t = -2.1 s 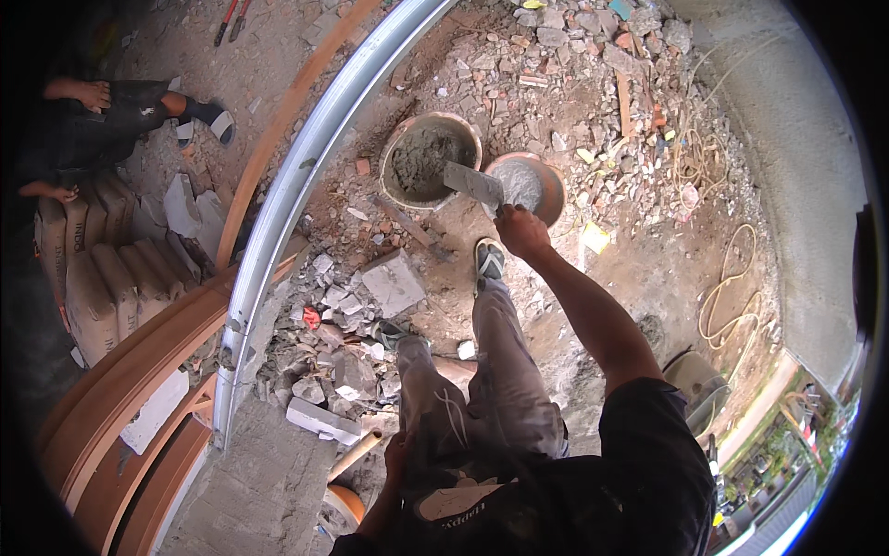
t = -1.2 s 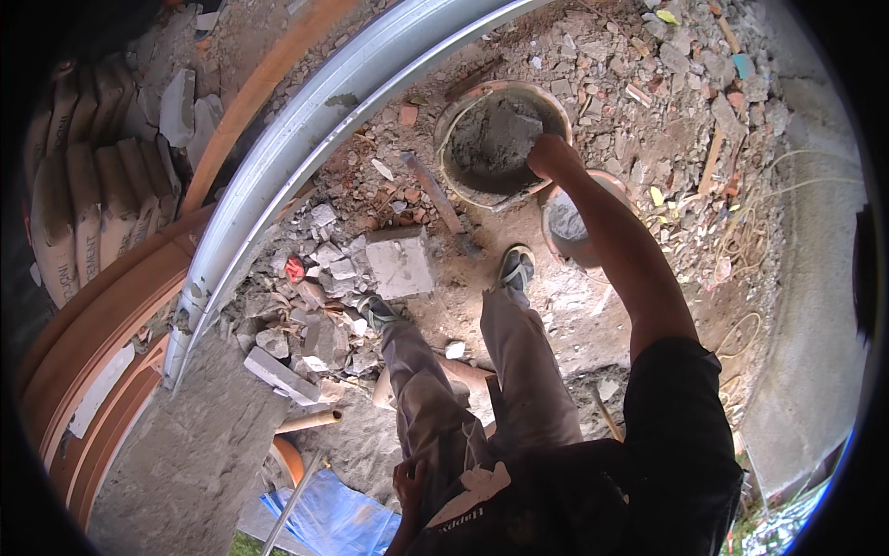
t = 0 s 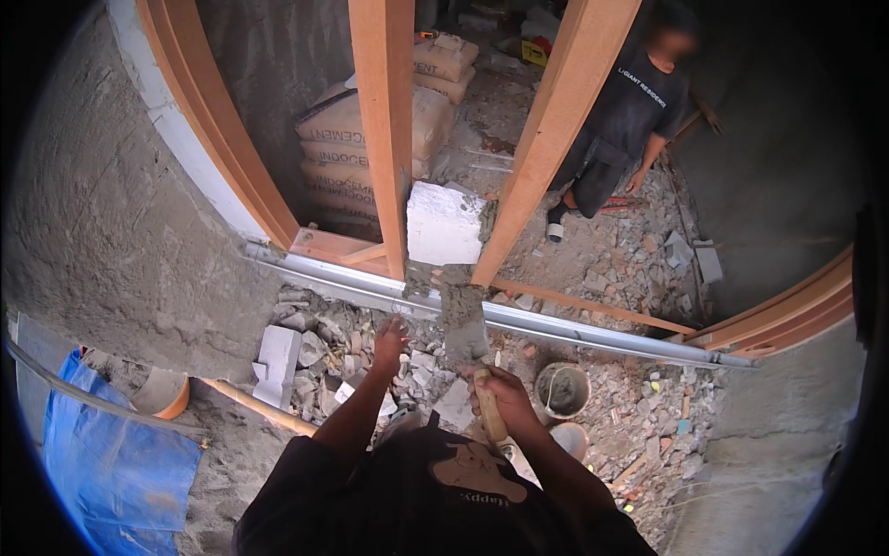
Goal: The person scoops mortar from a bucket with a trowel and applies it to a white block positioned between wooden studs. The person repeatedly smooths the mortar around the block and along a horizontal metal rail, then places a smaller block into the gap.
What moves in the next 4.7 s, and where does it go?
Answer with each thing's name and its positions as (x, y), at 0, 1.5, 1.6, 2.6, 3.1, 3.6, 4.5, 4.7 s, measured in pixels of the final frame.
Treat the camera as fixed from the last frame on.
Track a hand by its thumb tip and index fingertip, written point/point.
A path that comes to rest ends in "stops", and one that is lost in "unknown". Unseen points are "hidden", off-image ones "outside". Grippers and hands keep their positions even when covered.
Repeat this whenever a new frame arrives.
metal trowel with wooden handle: (468, 341) (403, 216) (405, 214) (399, 212) (416, 211) (398, 221) (403, 210) (397, 228)
left hand: (398, 320)/(401, 317) (422, 248)/(433, 250) (422, 246)/(433, 249) (414, 242)/(416, 242) (407, 247)/(416, 244) (383, 249)/(401, 243) (393, 237)/(396, 234) (386, 252)/(397, 246)
right hand: (483, 380)/(473, 374) (381, 244)/(388, 237) (379, 244)/(387, 236) (377, 240)/(384, 233) (377, 247)/(391, 238) (360, 252)/(397, 240) (361, 241)/(389, 236) (362, 249)/(391, 241)

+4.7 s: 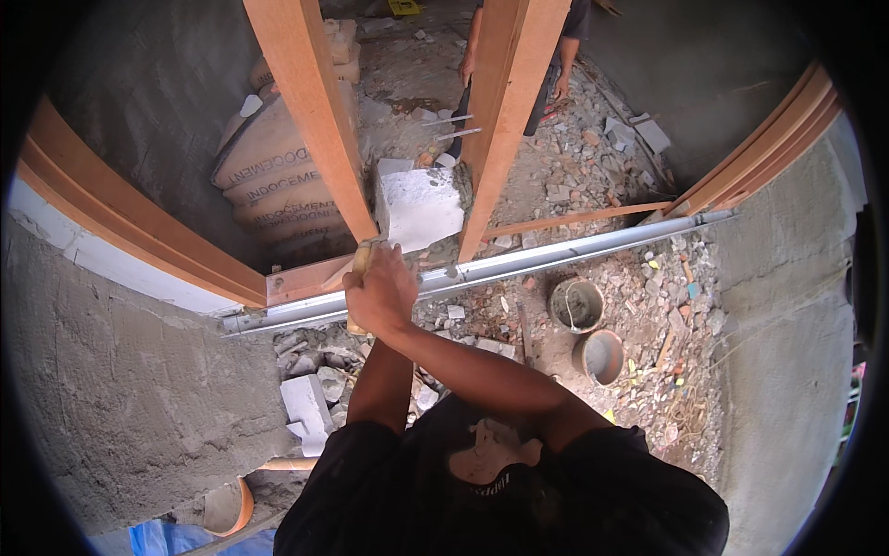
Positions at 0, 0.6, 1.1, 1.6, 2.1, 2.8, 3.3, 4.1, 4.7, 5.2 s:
metal trowel with wooden handle: (379, 232) (463, 249) (604, 319) (575, 310) (582, 310) (487, 279) (401, 200) (389, 204) (406, 204) (388, 199)
left hand: (375, 259)/(382, 248) (398, 267)/(399, 260) (417, 428)/(418, 436) (458, 468)/(443, 472) (464, 442)/(452, 446) (379, 256)/(384, 258) (390, 241)/(405, 242) (386, 246)/(401, 245) (388, 243)/(401, 240) (384, 242)/(397, 238)
right hand: (355, 270)/(379, 247) (463, 327)/(472, 289) (606, 340)/(606, 342) (578, 320)/(578, 322) (590, 323)/(587, 331) (524, 321)/(504, 313) (377, 256)/(388, 241) (371, 254)/(374, 247) (382, 256)/(383, 251) (365, 238)/(367, 237)

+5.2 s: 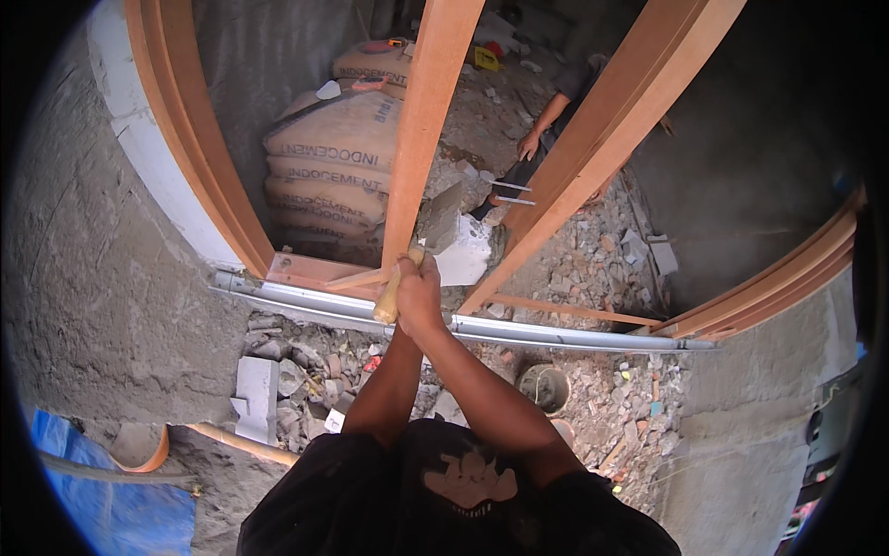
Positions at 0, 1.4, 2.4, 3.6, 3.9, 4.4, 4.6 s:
metal trowel with wooden handle: (435, 232) (426, 238) (425, 245) (422, 301) (423, 284) (441, 292) (453, 351)
left hand: (408, 268)/(419, 270) (408, 270)/(418, 269) (416, 274)/(411, 273) (339, 316)/(358, 316) (313, 401)/(322, 409) (341, 414)/(346, 421) (342, 422)/(349, 430)
right hand: (401, 257)/(403, 257) (402, 265)/(406, 260) (409, 270)/(414, 259) (422, 315)/(412, 328) (424, 305)/(413, 317) (452, 336)/(444, 334) (476, 385)/(473, 383)

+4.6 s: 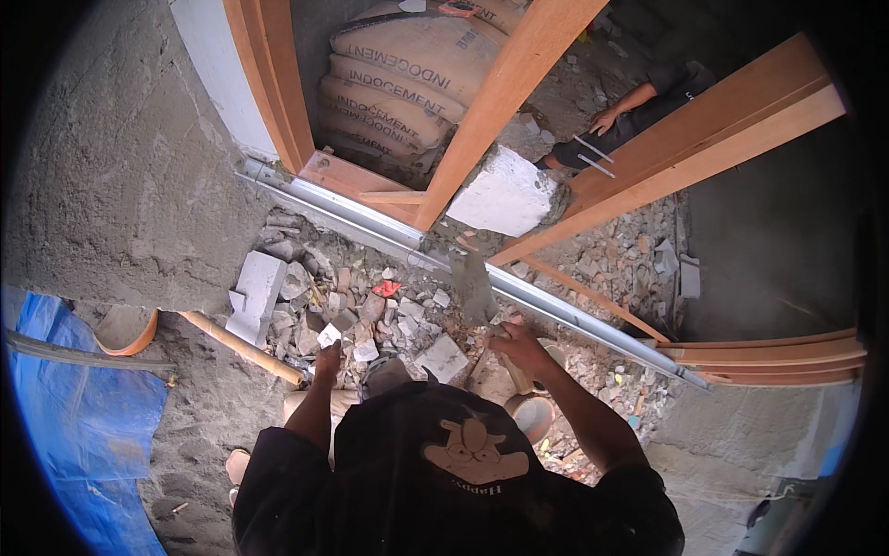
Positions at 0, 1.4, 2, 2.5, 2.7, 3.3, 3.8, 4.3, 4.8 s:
metal trowel with wooden handle: (476, 299) (549, 386) (542, 365) (543, 381) (552, 382) (493, 324) (475, 251) (469, 266) (459, 299)
left hand: (337, 340)/(341, 350) (394, 386)/(382, 373) (402, 431)/(383, 405) (395, 434)/(371, 414) (386, 417)/(361, 402) (334, 406)/(317, 404) (351, 392)/(341, 394) (348, 376)/(339, 379) (349, 381)/(348, 390)
right hand: (489, 342)/(487, 338) (542, 408)/(539, 411) (538, 378)/(537, 378) (539, 401)/(540, 404) (552, 408)/(555, 407) (526, 323)/(519, 325) (501, 278)/(508, 264) (479, 256)/(479, 269) (508, 332)/(504, 310)

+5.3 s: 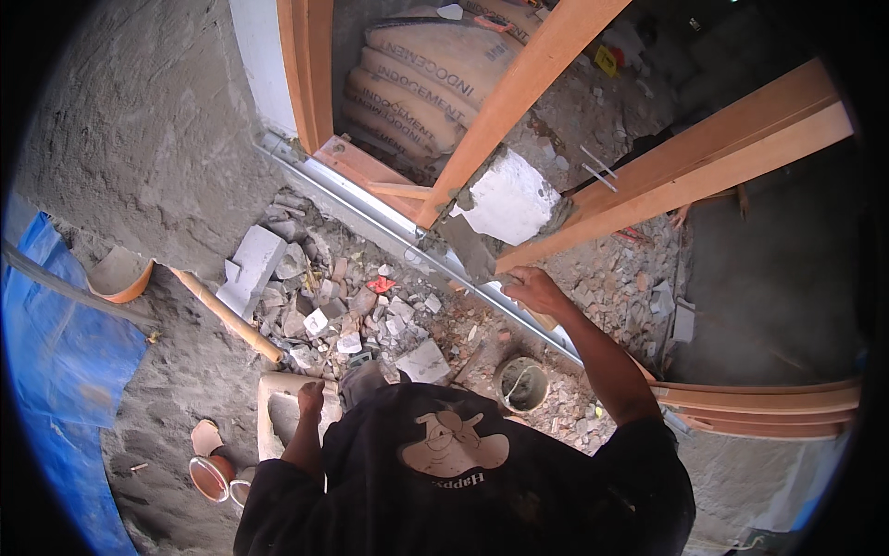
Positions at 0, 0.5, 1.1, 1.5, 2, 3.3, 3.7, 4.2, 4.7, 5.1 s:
metal trowel with wooden handle: (474, 253) (474, 257) (486, 216) (496, 217) (473, 253) (474, 216) (463, 227) (458, 236) (467, 245) (467, 235)
left hand: (321, 381)/(320, 390) (319, 370)/(319, 378) (323, 373)/(321, 379) (323, 370)/(322, 377) (316, 372)/(316, 377) (297, 369)/(296, 373) (289, 405)/(286, 405) (299, 405)/(293, 407) (318, 387)/(313, 389) (318, 384)/(316, 387)
right hand: (506, 292)/(503, 275) (483, 287)/(495, 274) (498, 260)/(510, 246) (498, 264)/(510, 253) (483, 275)/(493, 260) (458, 251)/(454, 258) (447, 255)/(446, 262) (446, 259)/(449, 264) (462, 278)/(471, 279) (469, 265)/(477, 268)

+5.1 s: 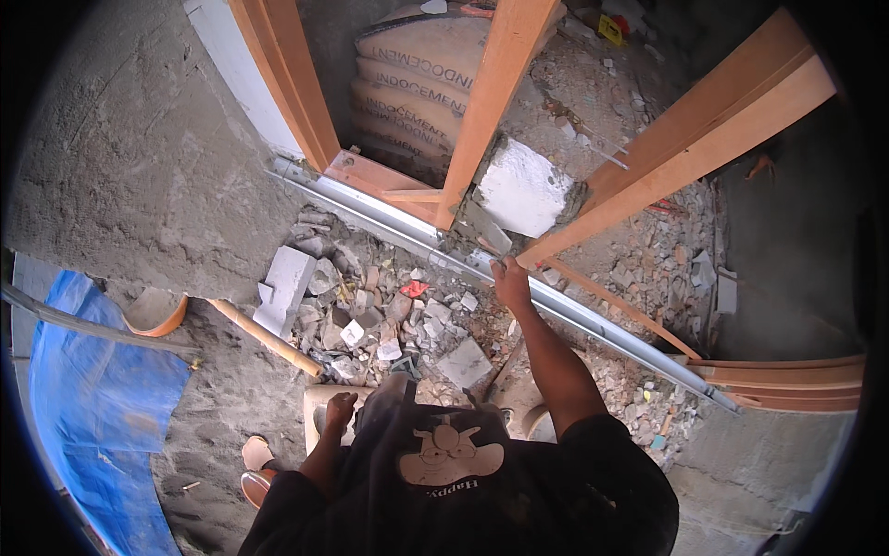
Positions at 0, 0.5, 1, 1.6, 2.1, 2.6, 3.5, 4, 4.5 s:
metal trowel with wooden handle: (488, 234) (503, 248) (559, 386) (566, 383) (560, 382) (542, 383) (520, 182) (529, 208) (557, 344)
left hand: (356, 395)/(354, 399) (353, 394)/(351, 394) (361, 401)/(359, 388) (379, 439)/(361, 428) (387, 441)/(369, 431) (413, 349)/(411, 344) (380, 300)/(382, 303) (351, 338)/(347, 349) (369, 333)/(366, 332)
right hand: (493, 264)/(502, 266) (496, 285)/(504, 290) (541, 411)/(540, 413) (562, 397)/(560, 398) (559, 398)/(556, 400) (545, 420)/(539, 412) (475, 210)/(499, 207) (502, 236)/(504, 235) (523, 388)/(524, 382)

